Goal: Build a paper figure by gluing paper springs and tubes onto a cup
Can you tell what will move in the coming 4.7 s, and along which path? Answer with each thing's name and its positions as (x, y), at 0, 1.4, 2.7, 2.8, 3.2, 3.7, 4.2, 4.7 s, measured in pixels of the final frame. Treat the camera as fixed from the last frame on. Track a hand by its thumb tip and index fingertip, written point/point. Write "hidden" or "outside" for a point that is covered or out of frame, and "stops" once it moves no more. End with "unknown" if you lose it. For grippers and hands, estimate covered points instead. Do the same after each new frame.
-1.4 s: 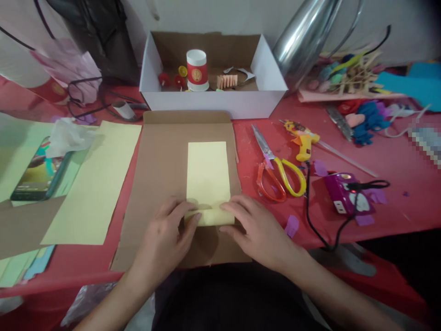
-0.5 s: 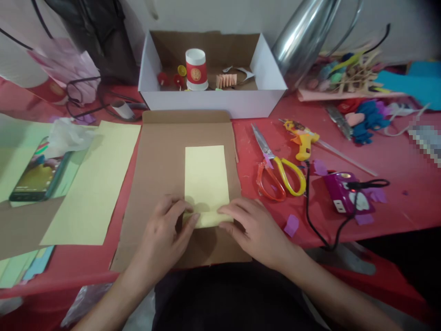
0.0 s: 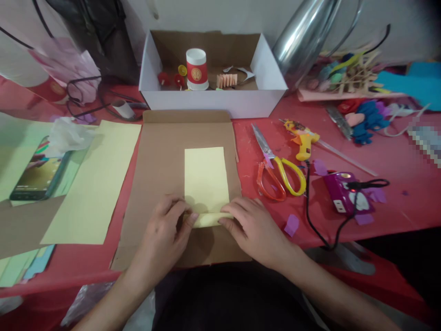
yellow paper sheet/tube: (206, 188) (205, 187) (203, 178) (202, 177) (202, 174) (200, 171) (201, 168) (202, 164)
left hand: (194, 214)/(193, 215) (194, 210)/(197, 206) (188, 194)/(191, 192) (188, 193)/(191, 190) (188, 188)/(191, 186) (190, 180)/(191, 181) (188, 173)/(189, 173) (188, 164)/(187, 167)
right hand: (221, 219)/(221, 215) (221, 210)/(217, 203) (217, 194)/(213, 185) (218, 195)/(213, 187) (217, 186)/(214, 180) (215, 177)/(214, 176) (213, 173)/(213, 173) (213, 168)/(212, 169)

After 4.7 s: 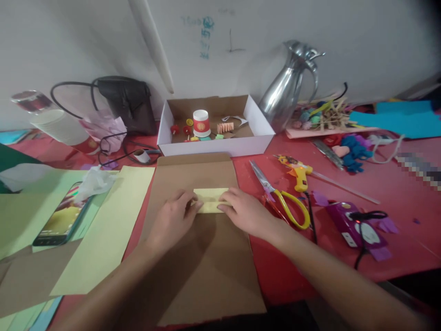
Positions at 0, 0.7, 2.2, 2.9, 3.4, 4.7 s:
yellow paper sheet/tube: (210, 201) (210, 203) (196, 212) (195, 211) (192, 214) (192, 217)
yellow hot glue gun: (298, 171) (298, 171) (303, 170) (240, 214) (227, 215) (201, 242)
left hand: (198, 202)/(197, 204) (197, 197)/(200, 192) (195, 216)/(198, 196) (185, 218)/(193, 200) (182, 219)/(191, 206) (179, 222)/(195, 211)
right hand: (221, 205)/(220, 205) (215, 208)/(220, 212) (299, 172)/(301, 173) (240, 227)/(238, 227) (228, 226)/(226, 223) (201, 256)/(199, 241)

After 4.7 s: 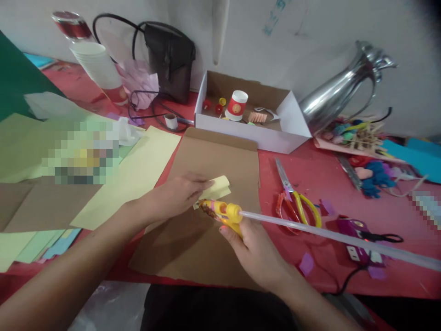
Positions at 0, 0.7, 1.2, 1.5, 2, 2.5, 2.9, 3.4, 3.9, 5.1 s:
yellow paper sheet/tube: (214, 190) (212, 191) (214, 190) (218, 190) (224, 195) (215, 202) (237, 165) (226, 163) (238, 177) (242, 168)
yellow hot glue gun: (225, 213) (256, 198) (269, 194) (288, 188) (312, 180) stops
left hand: (201, 191)/(216, 186) (202, 191)/(217, 186) (200, 192)/(217, 184) (200, 195)/(219, 184) (199, 213)/(220, 205) (198, 212)/(208, 183) (219, 192)/(214, 157) (231, 175)/(227, 166) (236, 189)/(238, 181) (220, 170)/(218, 163)
right hand: (223, 226)/(218, 213) (254, 209)/(249, 202) (268, 203)/(265, 208) unknown

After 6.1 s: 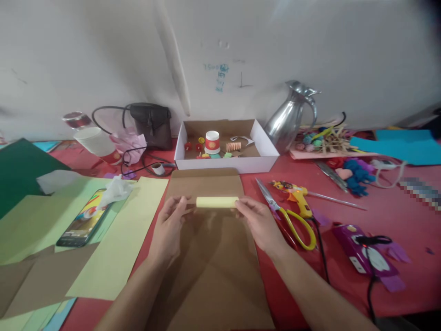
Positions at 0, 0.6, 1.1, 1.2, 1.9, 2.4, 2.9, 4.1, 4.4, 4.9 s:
yellow paper sheet/tube: (217, 202) (213, 206) (217, 204) (214, 205) (205, 203) (201, 190) (201, 186) (187, 188) (181, 188) (192, 201)
peach folded paper spring: (234, 146) (234, 146) (234, 146) (234, 146) (234, 146) (234, 146) (234, 146) (230, 146) (227, 143) (203, 219)
left hand: (188, 199)/(191, 199) (198, 209)/(195, 212) (202, 213)/(202, 211) (200, 211)/(200, 210) (196, 207)/(196, 197) (170, 213)/(170, 224) (193, 192)/(195, 177) (182, 197)/(181, 189) (175, 197)/(173, 187) (184, 208)/(180, 195)
right hand: (235, 202)/(232, 205) (230, 211)/(228, 213) (231, 210)/(230, 213) (230, 211)/(229, 214) (232, 208)/(234, 193) (226, 214)/(230, 223) (227, 224)/(221, 225) (226, 141)/(227, 136) (226, 140)/(227, 138) (200, 226)/(201, 212)

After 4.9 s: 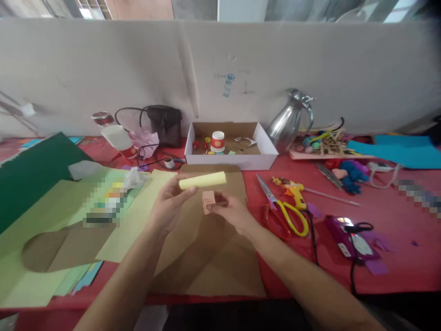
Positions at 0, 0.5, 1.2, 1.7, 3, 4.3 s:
yellow paper sheet/tube: (203, 181) (210, 196) (193, 177) (212, 191) (217, 193) (217, 192)
peach folded paper spring: (209, 201) (215, 205) (213, 194) (215, 202) (221, 200) (221, 200)
left hand: (195, 188)/(191, 179) (205, 202)/(200, 193) (190, 182)/(184, 175) (206, 197)/(202, 189) (212, 198)/(212, 188) (219, 202)/(201, 176)
right hand: (207, 206)/(207, 197) (211, 209)/(212, 200) (219, 205)/(209, 181) (216, 195)/(216, 196) (219, 200)/(214, 186) (221, 197)/(214, 192)

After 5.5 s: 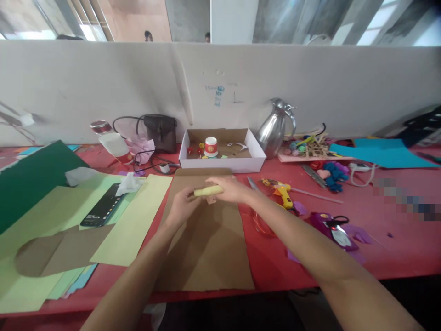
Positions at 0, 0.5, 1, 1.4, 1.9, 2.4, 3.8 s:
yellow paper sheet/tube: (208, 191) (200, 183) (189, 188) (198, 191) (191, 192) stops
yellow hot glue gun: (281, 189) (281, 189) (281, 189) (281, 189) (281, 189) (283, 186) (243, 208)
peach folded paper spring: (211, 200) (211, 200) (211, 195) (210, 196) (209, 205) (203, 208) (202, 216)
left hand: (204, 197)/(204, 188) (197, 190)/(195, 182) (187, 194)/(184, 188) (203, 204)/(198, 189) (213, 212)/(211, 201) (203, 214)/(207, 204) (202, 221)/(201, 213)
right hand: (214, 197)/(205, 184) (228, 199)/(227, 172) (210, 203)/(211, 188) (214, 200)/(213, 199) (242, 207)/(238, 195) (282, 192)/(282, 192) (244, 219)/(240, 213)

